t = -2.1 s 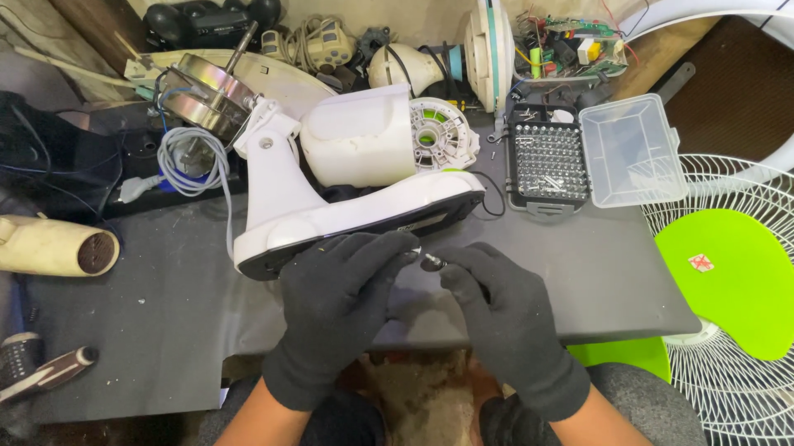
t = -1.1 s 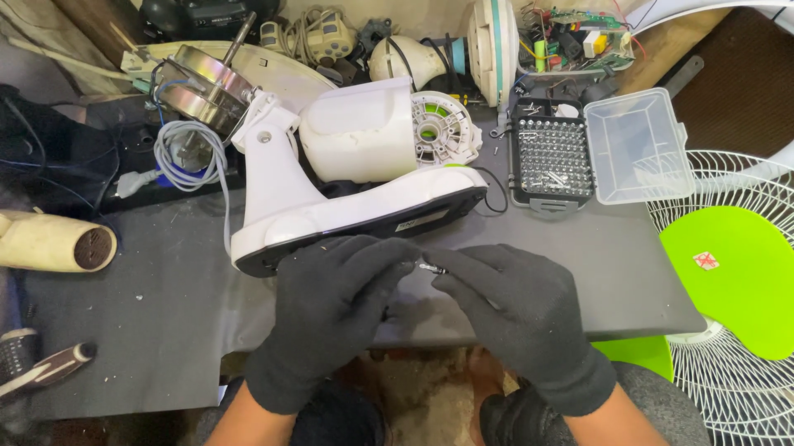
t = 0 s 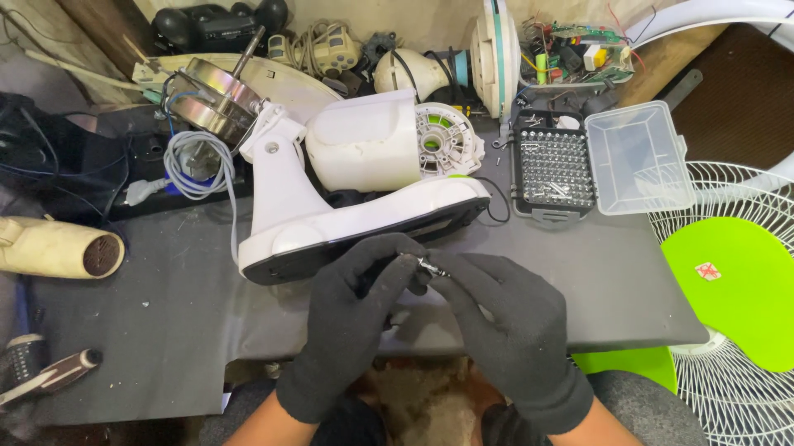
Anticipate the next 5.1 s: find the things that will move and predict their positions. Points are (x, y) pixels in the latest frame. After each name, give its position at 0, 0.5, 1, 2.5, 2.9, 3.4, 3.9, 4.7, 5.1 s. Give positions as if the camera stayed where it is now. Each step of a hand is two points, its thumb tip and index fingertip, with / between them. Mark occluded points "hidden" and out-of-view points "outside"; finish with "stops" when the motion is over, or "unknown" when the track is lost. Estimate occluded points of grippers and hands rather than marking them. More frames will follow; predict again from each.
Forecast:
precision screwdriver: (442, 273) (444, 270) (482, 287) (512, 234) (531, 211) (520, 190) (527, 201) (519, 260) (516, 260)
small silver screw: (418, 260) (425, 261) (420, 259) (491, 186) hidden hidden hidden (481, 214) (481, 213)
left hand: (408, 258)/(420, 256) (416, 259)/(430, 265) (432, 268)/(438, 257) (436, 264)/(442, 252) (445, 251)/(428, 263) (436, 235)/(426, 204) (427, 223)/(427, 206) (425, 224)/(422, 195) (424, 220)/(422, 193)
right hand: (439, 276)/(434, 257) (452, 279)/(440, 253) (468, 282)/(459, 271) (514, 242)/(501, 269) (501, 221)/(502, 222) (506, 218)/(496, 206) (506, 224)/(510, 194) (512, 269)/(516, 282) (508, 267)/(517, 283)

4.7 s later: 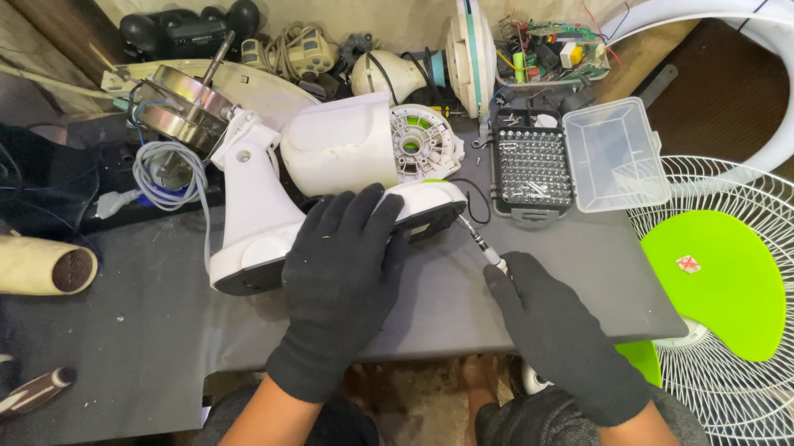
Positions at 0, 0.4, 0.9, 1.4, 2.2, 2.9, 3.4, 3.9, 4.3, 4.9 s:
precision screwdriver: (499, 263) (496, 262) (490, 263) (490, 264) (486, 251) (487, 276) (488, 261) (488, 266) (482, 267) (483, 256)
left hand: (400, 230)/(396, 202) (399, 227)/(396, 199) (403, 225)/(395, 198) (403, 228)/(395, 199) (404, 227)/(397, 197) (404, 227)/(397, 197) (445, 237)/(456, 187) (450, 211)/(452, 176) stops
right hand: (492, 272)/(498, 284) (488, 270)/(499, 286) (477, 268)/(487, 289) (473, 268)/(497, 267) (486, 260)/(484, 280) (485, 249)/(477, 273) (479, 263)/(468, 285) (494, 248)/(488, 279) (469, 274)/(471, 276) (477, 250)/(461, 270)

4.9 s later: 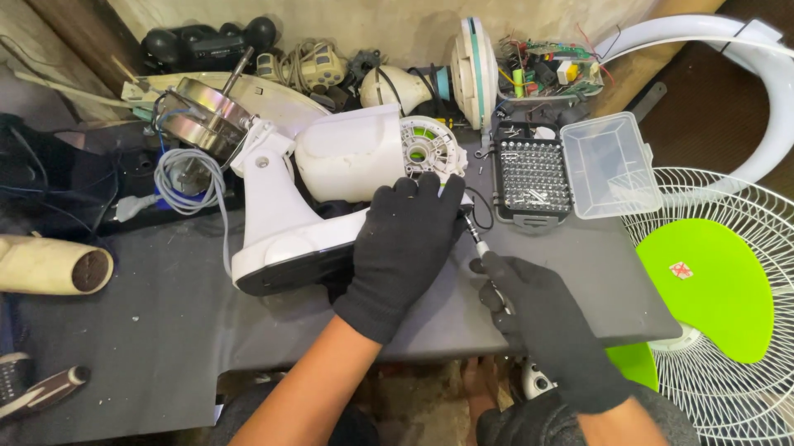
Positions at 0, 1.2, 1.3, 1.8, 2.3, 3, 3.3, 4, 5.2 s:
right hand: (481, 252)/(465, 272) (485, 264)/(485, 265) (487, 263)/(494, 264) (493, 256)/(483, 278) (481, 275)/(487, 251) (498, 268)/(498, 250) (492, 266)/(485, 261) (488, 269)/(496, 252) (471, 272)/(483, 256)

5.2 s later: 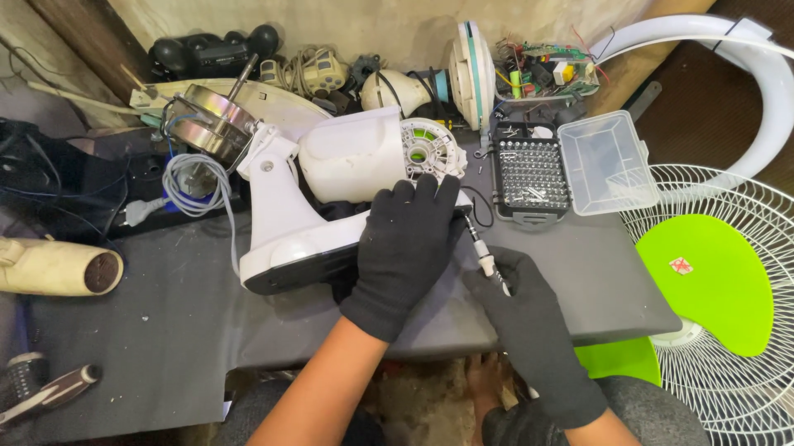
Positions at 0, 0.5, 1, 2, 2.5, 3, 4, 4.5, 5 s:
right hand: (472, 274)/(483, 259) (494, 259)/(495, 267) (481, 269)/(490, 244) (492, 260)/(493, 266) (474, 255)/(479, 261) (469, 274)/(474, 235) (474, 276)/(472, 246) (456, 257)/(453, 249) (480, 238)/(478, 261)

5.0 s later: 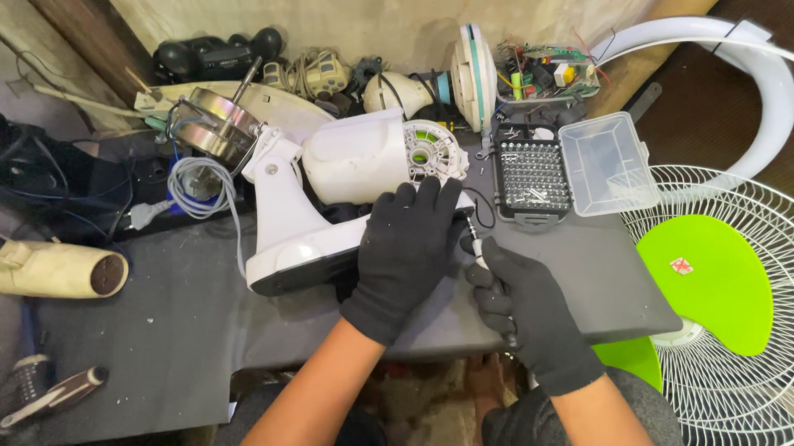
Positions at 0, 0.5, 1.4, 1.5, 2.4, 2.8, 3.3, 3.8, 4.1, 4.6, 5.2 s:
precision screwdriver: (481, 259) (488, 252) (501, 216) (509, 212) (504, 251) (505, 264) (502, 264) (489, 252) (485, 251) (482, 249) (479, 233)
left hand: (461, 218)/(454, 183) (464, 217)/(453, 188) (467, 217)/(460, 181) (467, 218)/(460, 181) (465, 212)/(450, 184) (443, 217)/(454, 178) (442, 221)/(453, 178) (448, 222)/(453, 180) (451, 220)/(454, 182) (454, 217)/(455, 181) (461, 219)/(456, 185)
right hand: (483, 238)/(482, 261) (478, 265)/(482, 238) (479, 211)/(483, 199) (484, 208)/(488, 200) (494, 255)/(497, 223) (497, 273)/(495, 251) (494, 272)/(492, 248) (492, 268)/(494, 234) (478, 267)/(491, 235) (475, 252)/(475, 282) (491, 269)/(485, 230)

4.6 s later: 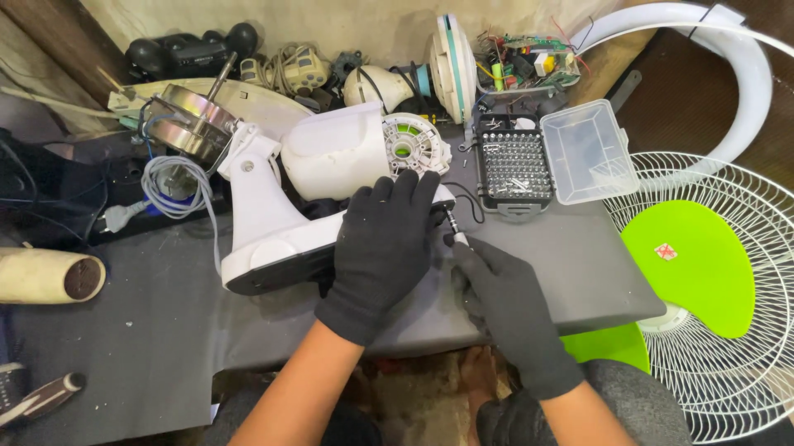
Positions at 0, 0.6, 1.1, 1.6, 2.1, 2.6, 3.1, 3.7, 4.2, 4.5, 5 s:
precision screwdriver: (462, 242) (459, 226) (468, 245) (465, 240) (470, 248) (509, 254) (549, 186) (532, 189) (530, 185) (523, 184) (556, 173)
white fan base with stand: (294, 235) (296, 235) (295, 236) (297, 237) (297, 236) (298, 238) (306, 228) stops
right hand: (455, 245)/(456, 276) (473, 262)/(465, 223) (462, 240)/(455, 231) (461, 251)/(468, 231) (454, 247)/(457, 228) (500, 257)/(495, 243) (538, 188)/(538, 171) (517, 192)/(514, 183) (507, 195)/(522, 198) (506, 186)/(523, 199) (531, 168)/(533, 181)

